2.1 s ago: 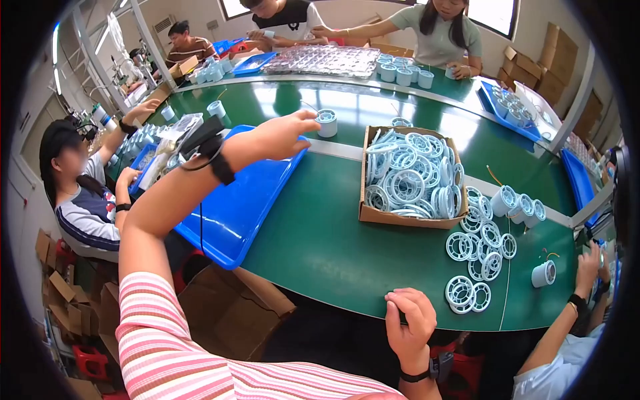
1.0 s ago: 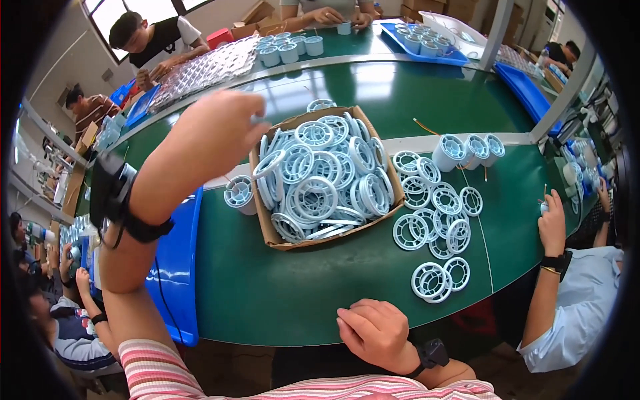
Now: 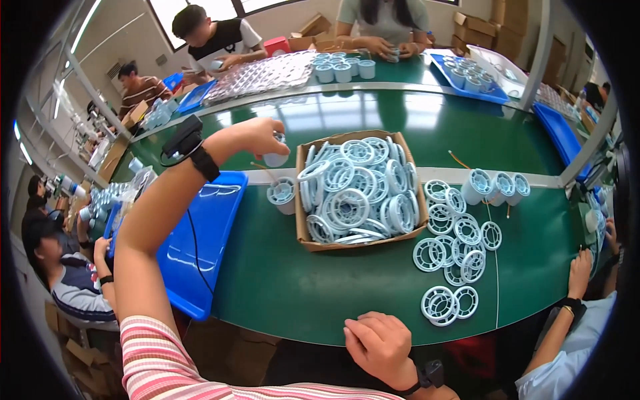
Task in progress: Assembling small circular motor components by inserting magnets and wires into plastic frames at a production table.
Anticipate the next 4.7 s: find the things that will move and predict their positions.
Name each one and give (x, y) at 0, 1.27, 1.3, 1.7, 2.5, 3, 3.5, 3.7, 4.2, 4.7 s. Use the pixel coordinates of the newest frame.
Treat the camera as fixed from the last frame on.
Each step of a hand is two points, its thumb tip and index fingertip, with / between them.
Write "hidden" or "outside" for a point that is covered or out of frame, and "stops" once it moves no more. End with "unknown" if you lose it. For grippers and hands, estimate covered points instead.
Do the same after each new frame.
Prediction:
light blue cylindrical housing with wire: (276, 149) (280, 186) stops
light blue cylindrical housing with wire: (136, 165) (136, 165) (136, 165) (136, 165) (217, 145) (276, 83) (263, 102) stops
large blue plastic tray: (195, 240) (195, 240) (195, 240) (195, 240) (195, 240) (195, 240) (195, 240) (195, 240) (195, 240) (222, 240)
clear plastic blister tray: (262, 76) (262, 76) (262, 76) (262, 76) (262, 76) (262, 76) (261, 79) (249, 82) (228, 91) (228, 91)
left hand: (285, 155)/(277, 136) (260, 102)/(237, 89) (259, 102)/(235, 87) (204, 78)/(183, 60) (238, 149)/(226, 138) (318, 84)/(313, 69) (247, 86)/(237, 87) (224, 100)/(216, 106) (198, 149)/(185, 145) (183, 142)/(197, 149)
right hand: (350, 328)/(349, 324) (363, 329)/(362, 320) (363, 330)/(362, 321) (371, 331)/(368, 325) (366, 325)/(364, 317) (369, 334)/(370, 328) (369, 331)/(370, 323) (370, 328)/(370, 321) (370, 320)/(368, 314) (357, 344)/(361, 287)

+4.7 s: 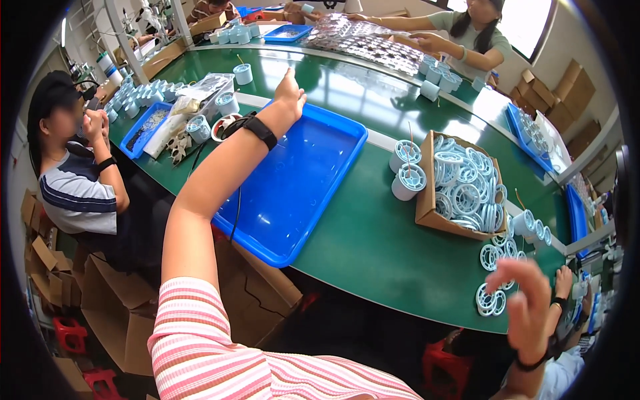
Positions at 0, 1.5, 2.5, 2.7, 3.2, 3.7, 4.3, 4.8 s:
large blue plastic tray: (285, 180) (364, 103) (377, 104) (384, 105) (392, 109) (385, 107) (336, 130) (302, 173)
left hand: (291, 65)/(293, 80) (349, 117)/(328, 112) (340, 88)/(329, 91) (348, 77)/(334, 72) (375, 55)/(368, 59) (343, 91)/(332, 96) (278, 121)/(270, 130) (233, 171)/(229, 169)
right hand: (503, 299)/(500, 260) (422, 333)/(413, 332) (400, 303)/(397, 300) (399, 303)/(397, 301) (392, 303)/(393, 300) (390, 295)/(391, 292) (385, 296)/(387, 292) (400, 283)/(402, 272)

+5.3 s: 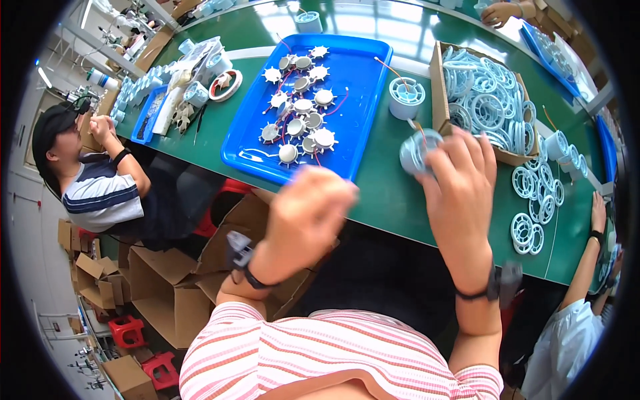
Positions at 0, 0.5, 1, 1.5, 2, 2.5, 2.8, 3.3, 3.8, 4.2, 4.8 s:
light blue cylindrical housing with wire: (421, 153) (443, 219) (443, 223) (443, 223) (451, 210) (451, 210) (451, 210) (451, 210) (450, 218) (448, 220) (501, 218)
round silver spoked motor with wire: (323, 138) (323, 138) (323, 138) (322, 136) (353, 142) (456, 222) (463, 233) (457, 220) (451, 225) (450, 228) (508, 229)
left hand: (347, 198)/(350, 193) (427, 220)/(433, 192) (415, 208)/(413, 202) (319, 148)/(311, 127) (349, 151)/(332, 111) (423, 242)/(440, 217) (434, 240)/(447, 231) (421, 214)/(426, 209) (420, 218)/(420, 217) (419, 222)/(421, 218) (424, 238)/(429, 213)
right hand: (431, 172)/(434, 162) (419, 231)/(448, 199) (424, 237)/(430, 208) (429, 229)/(434, 211) (426, 233)/(443, 187) (459, 234)/(467, 197) (458, 258)/(471, 223) (455, 242)/(460, 217) (448, 245)/(455, 224) (445, 253)/(450, 228) (488, 239)/(500, 226)

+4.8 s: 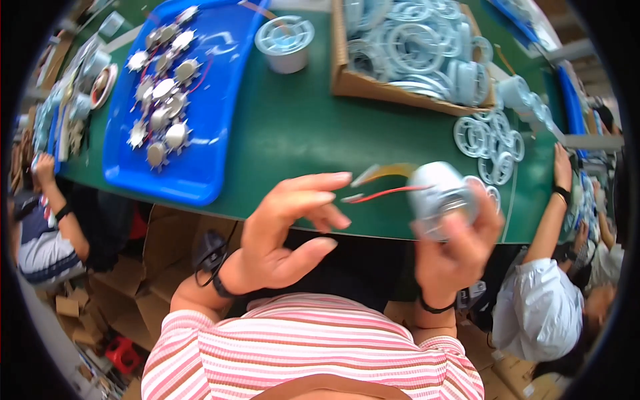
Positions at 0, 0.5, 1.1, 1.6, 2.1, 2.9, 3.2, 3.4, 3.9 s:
light blue cylindrical housing with wire: (441, 198) (547, 195) (549, 218) hidden hidden hidden hidden hidden hidden
light blue cylindrical housing with wire: (512, 92) (512, 92) (446, 168) (360, 183) (355, 191) stops
round silver spoked motor with wire: (176, 135) (176, 135) (176, 135) (192, 129) (320, 170) (380, 187) (364, 189) stops
left hand: (328, 239)/(330, 206) (345, 220)/(353, 193) (335, 240)/(346, 235) (194, 144)/(186, 133) (280, 189)/(275, 151) (330, 185)/(343, 174) (315, 182)/(320, 175) (322, 188)/(318, 187) (324, 185)/(314, 186)
right hand: (425, 215)/(440, 205) (547, 164)/(565, 158) (454, 195)/(471, 138) (358, 204)/(345, 159) (319, 203)/(329, 139) (381, 215)/(390, 187) (369, 211)/(371, 186) (367, 214)/(365, 187) (361, 221)/(355, 192)

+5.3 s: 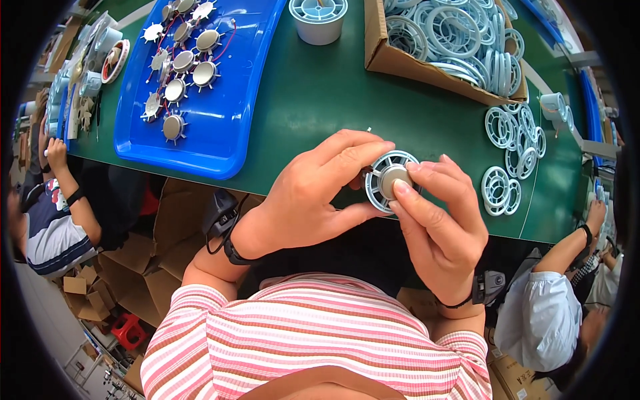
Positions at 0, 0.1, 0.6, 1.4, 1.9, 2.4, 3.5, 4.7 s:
light blue cylindrical housing with wire: (392, 181) (389, 180) (463, 184) (539, 193) (565, 197) stops
light blue cylindrical housing with wire: (552, 106) (552, 106) (552, 106) (558, 115) (418, 169) (390, 162) (396, 167) (387, 176)
round silver spoked motor with wire: (395, 182) (391, 181) (479, 200) hidden hidden hidden hidden hidden
round silver spoked motor with wire: (204, 73) (204, 73) (204, 73) (204, 73) (204, 73) (216, 88) (408, 216) (393, 176)
left hand: (372, 202)/(392, 141) (372, 207)/(387, 147) (365, 202)/(379, 158) (349, 161)/(364, 130) (287, 150)/(299, 129) (213, 104)/(220, 75) (361, 207)/(386, 189) (357, 169)/(350, 169)
right hand: (400, 207)/(399, 184) (396, 209)/(395, 187) (467, 201)/(511, 182) (551, 121)/(561, 95) (409, 187)/(422, 142) (378, 178)/(390, 134) (416, 224)/(421, 177) (398, 201)/(399, 176)

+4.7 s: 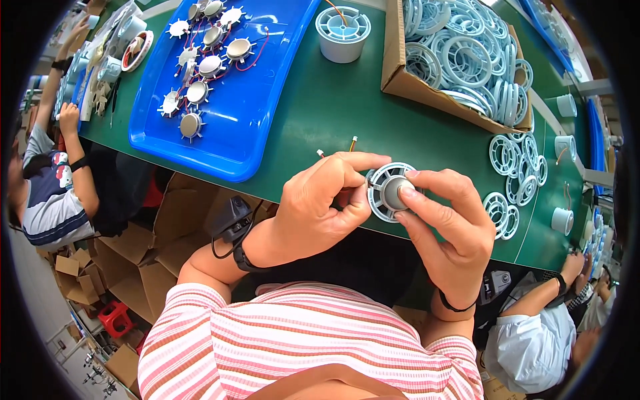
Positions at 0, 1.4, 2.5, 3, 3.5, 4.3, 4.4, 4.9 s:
light blue cylindrical housing with wire: (393, 192) (559, 209) stops
light blue cylindrical housing with wire: (565, 148) (562, 146) (403, 167) (409, 176) stops
round silver spoked motor with wire: (238, 48) (238, 48) (246, 47) (380, 133) (422, 199) (433, 236) (427, 240) (425, 210)
left hand: (364, 184)/(358, 183) (356, 182)/(364, 165) (241, 58)/(239, 35) (326, 137)/(370, 120) (381, 226)/(426, 167) (373, 241)/(411, 233) (391, 231)/(410, 222) (389, 194)/(400, 190)
right hand: (401, 218)/(404, 193) (563, 157)/(569, 132) (378, 186)/(427, 131) (409, 211)/(446, 169) (443, 209)/(443, 177) (447, 230)/(441, 199) (447, 237)/(443, 198) (418, 227)/(435, 206)

